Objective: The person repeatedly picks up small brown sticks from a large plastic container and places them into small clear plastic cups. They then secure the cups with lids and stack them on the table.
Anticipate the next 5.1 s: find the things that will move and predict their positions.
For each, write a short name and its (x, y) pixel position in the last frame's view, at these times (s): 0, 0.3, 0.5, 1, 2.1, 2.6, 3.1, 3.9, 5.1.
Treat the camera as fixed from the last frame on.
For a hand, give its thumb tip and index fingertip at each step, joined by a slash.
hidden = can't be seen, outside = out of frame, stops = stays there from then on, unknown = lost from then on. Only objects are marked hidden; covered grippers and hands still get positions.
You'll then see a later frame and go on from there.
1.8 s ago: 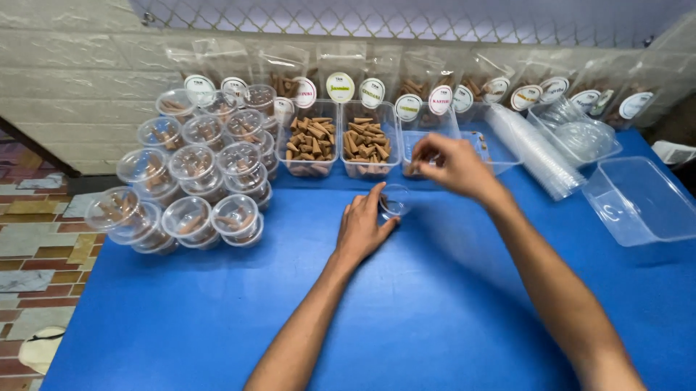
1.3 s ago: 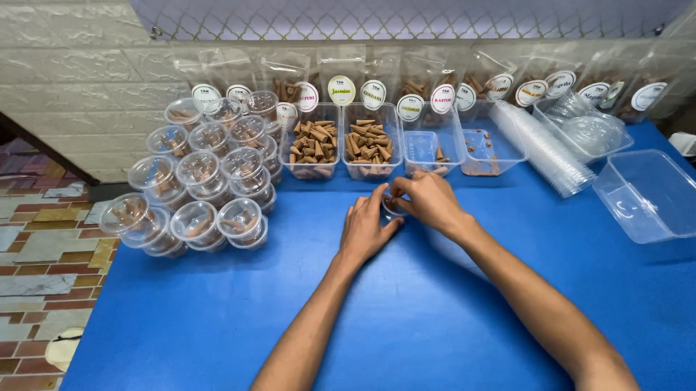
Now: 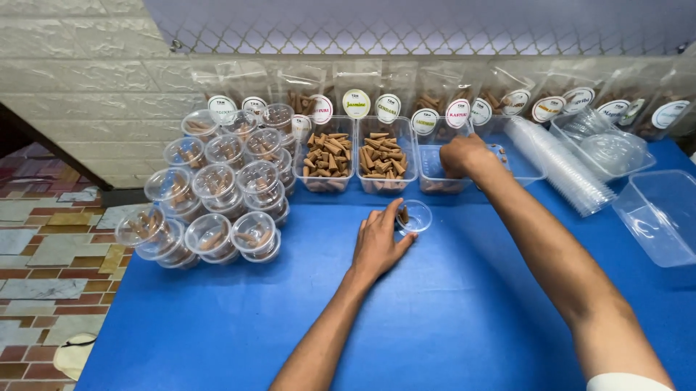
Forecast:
small clear plastic cup: (412, 217) (413, 217) (414, 216) (409, 219) (414, 217) (414, 215) (413, 215) (411, 215) (468, 213)
small brown incense cone: (403, 215) (403, 215) (403, 215) (403, 215) (403, 215) (403, 215) (403, 215) (403, 215) (455, 211)
small brown incense cone: hidden hidden (441, 160) (415, 213) (418, 218) (418, 218) (418, 218) hidden (477, 216)
small brown incense cone: hidden hidden hidden hidden hidden hidden (433, 173) (411, 212) (463, 212)
left hand: (413, 238)/(401, 199) (413, 237)/(401, 199) (414, 238)/(401, 198) (412, 237)/(401, 199) (414, 238)/(402, 199) (415, 237)/(402, 198) (413, 236)/(402, 198) (414, 237)/(403, 198) (471, 235)/(461, 194)
right hand: (453, 176)/(449, 169) (449, 170)/(447, 169) (439, 157)/(438, 150) (427, 211)/(423, 214) (454, 164)/(450, 154) (456, 165)/(446, 160) (432, 181)/(418, 157) (421, 222)/(419, 221) (473, 234)/(480, 199)

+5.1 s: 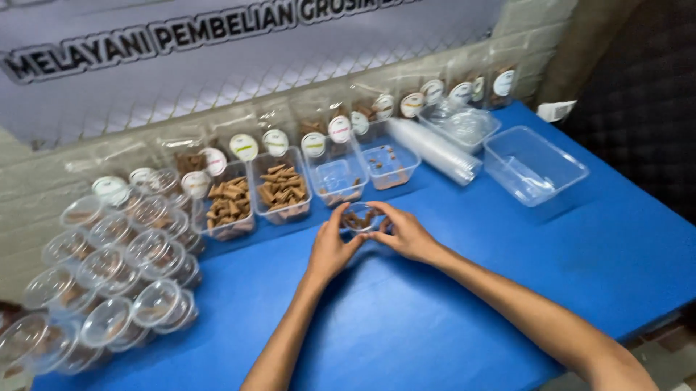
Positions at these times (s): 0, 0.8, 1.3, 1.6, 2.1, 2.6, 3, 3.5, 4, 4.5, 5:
small clear plastic cup: (359, 218) (445, 185) (441, 184) (437, 183) (438, 184) (395, 213) (312, 242) stops
round clear plastic lid: hidden hidden hidden (474, 106) (476, 105) (411, 200) (325, 229) (331, 230) (319, 262) (325, 265) (329, 266)
small brown incense cone: (349, 219) (436, 184) (432, 182) (429, 182) (429, 182) (387, 213) (303, 245) stops
small brown incense cone: (368, 218) (450, 186) (445, 186) (441, 185) (442, 185) (401, 214) (319, 242) stops
small brown incense cone: (356, 218) (441, 180) (437, 180) (433, 179) (434, 181) (392, 210) (308, 241) stops
left hand: (367, 237)/(349, 203) (446, 200)/(432, 171) (442, 201)/(427, 172) (440, 201)/(426, 171) (440, 202)/(426, 172) (398, 232)/(382, 199) (319, 261)/(297, 232) (309, 264)/(283, 231) (311, 257)/(309, 251) (319, 261)/(316, 272) (322, 264)/(316, 267)
right hand: (370, 235)/(366, 202) (452, 200)/(453, 179) (479, 144)/(477, 128) (477, 115)/(476, 106) (484, 102)/(480, 99) (422, 196)/(419, 191) (336, 229)/(333, 227) (341, 231)/(337, 228) (326, 251)/(322, 249) (321, 252)/(320, 256) (328, 247)/(325, 250)

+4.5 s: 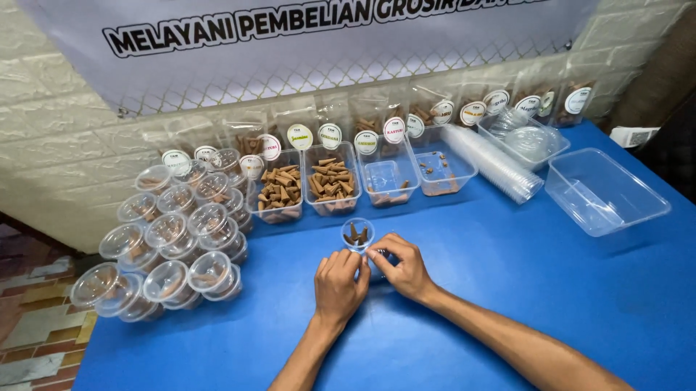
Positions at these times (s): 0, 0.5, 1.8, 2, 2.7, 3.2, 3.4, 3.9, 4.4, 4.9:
small clear plastic cup: (357, 234) (357, 234) (357, 234) (357, 234) (357, 234) (357, 234) (357, 234) (357, 234) (359, 238) (372, 249)
round clear plastic lid: (370, 264) (373, 265) (376, 260) (377, 261) (376, 259) (375, 262) (375, 260) (400, 219) (395, 218) (376, 234)
small brown incense cone: (348, 238) (348, 238) (348, 238) (348, 238) (348, 238) (348, 238) (348, 238) (348, 238) (348, 240) (362, 250)
small brown incense cone: (363, 236) (363, 236) (363, 236) (363, 236) (363, 236) (363, 236) (363, 236) (363, 236) (365, 239) (379, 250)
small brown incense cone: (353, 232) (353, 232) (353, 232) (353, 232) (353, 232) (353, 232) (353, 232) (353, 232) (356, 236) (370, 244)
left hand: (364, 259)/(360, 269) (366, 262)/(360, 264) (366, 253)/(362, 268) (369, 257)/(361, 271) (367, 255)/(360, 273) (367, 261)/(360, 279) (360, 257)/(356, 275) (376, 257)/(340, 222) (370, 254)/(346, 226) (377, 267)/(357, 226)
right hand: (368, 251)/(366, 254) (375, 247)/(371, 249) (379, 239)/(371, 239) (380, 241)/(371, 243) (381, 239)/(375, 241) (372, 250)/(369, 251) (380, 240)/(374, 243) (410, 218)/(410, 207) (403, 218)/(400, 208) (389, 226)/(380, 221)

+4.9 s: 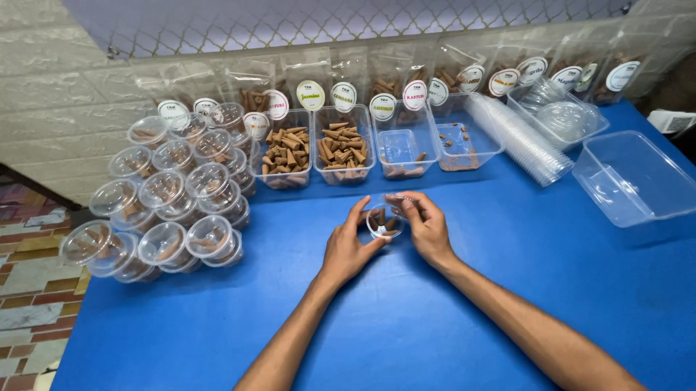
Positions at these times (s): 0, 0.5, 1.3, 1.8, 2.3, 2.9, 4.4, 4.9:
round clear plastic lid: (389, 206) (385, 216) stops
left hand: (388, 241)/(370, 196) (387, 240)/(373, 201) (383, 239)/(374, 207) (379, 237)/(368, 203) (376, 232)/(364, 203) (372, 228)/(367, 205) (373, 227)/(378, 217) (370, 225)/(375, 215)
right hand: (404, 199)/(394, 193) (390, 212)/(381, 207) (383, 227)/(379, 218) (375, 235)/(369, 216) (375, 232)/(370, 209) (376, 233)/(372, 211) (387, 221)/(378, 214) (387, 220)/(378, 208)

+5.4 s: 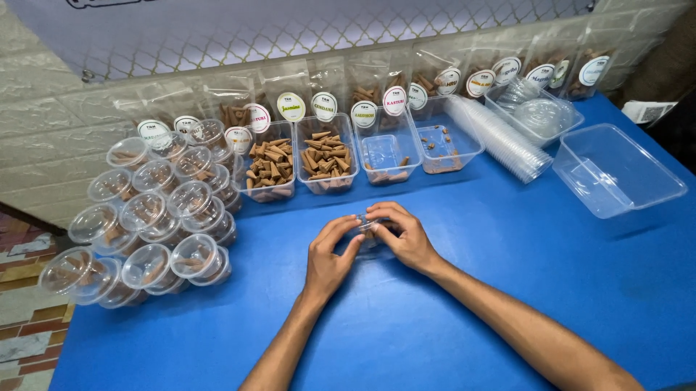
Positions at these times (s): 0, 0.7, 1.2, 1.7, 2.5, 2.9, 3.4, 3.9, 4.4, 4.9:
small clear plastic cup: (370, 234) (365, 231) (366, 231) (366, 228) (198, 226) (135, 250) (127, 255) stops
round clear plastic lid: (370, 223) (365, 224) (366, 228) (366, 225) (195, 222) (132, 245) (123, 251) stops
left hand: (363, 236)/(362, 222) (361, 237)/(361, 228) (368, 246)/(366, 239) (365, 245)/(357, 240) (187, 257)/(174, 247) (124, 278)/(112, 266) (122, 291)/(103, 274) (351, 275)/(352, 263) (496, 212)/(506, 189) (528, 186)/(541, 164)
right hand: (373, 225)/(366, 215) (378, 224)/(367, 216) (384, 218)/(373, 210) (369, 246)/(362, 205) (203, 250)/(199, 221) (140, 268)/(131, 247) (152, 272)/(132, 251) (359, 260)/(352, 251) (552, 173)/(547, 165) (551, 156)/(554, 155)

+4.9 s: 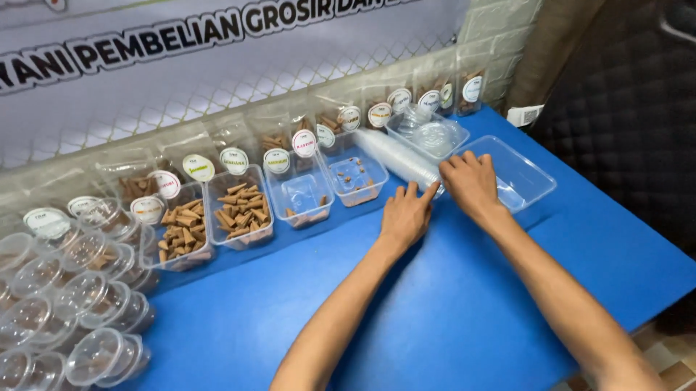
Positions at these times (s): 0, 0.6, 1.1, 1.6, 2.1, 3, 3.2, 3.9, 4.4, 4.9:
small clear plastic cup: (443, 185) (435, 191) (291, 266) (279, 273) (280, 272) (277, 273) stops
small brown incense cone: hidden hidden (319, 203) (319, 203) (319, 203) (319, 203) (312, 201) (283, 196) (270, 267) (267, 273)
left hand: (430, 208)/(437, 186) (437, 227)/(423, 180) (307, 280)/(283, 249) (287, 289)/(267, 254) (287, 291)/(267, 256) (285, 292)/(262, 255) (285, 291)/(260, 255) (283, 290)/(255, 253) stops
right hand: (446, 175)/(447, 174) (447, 191)/(439, 185) (299, 260)/(290, 243) (284, 272)/(276, 255) (283, 273)/(277, 254) (303, 197)/(300, 196) (313, 189)/(313, 191) (282, 191)/(285, 188) (281, 271)/(276, 266) (277, 270)/(275, 262)

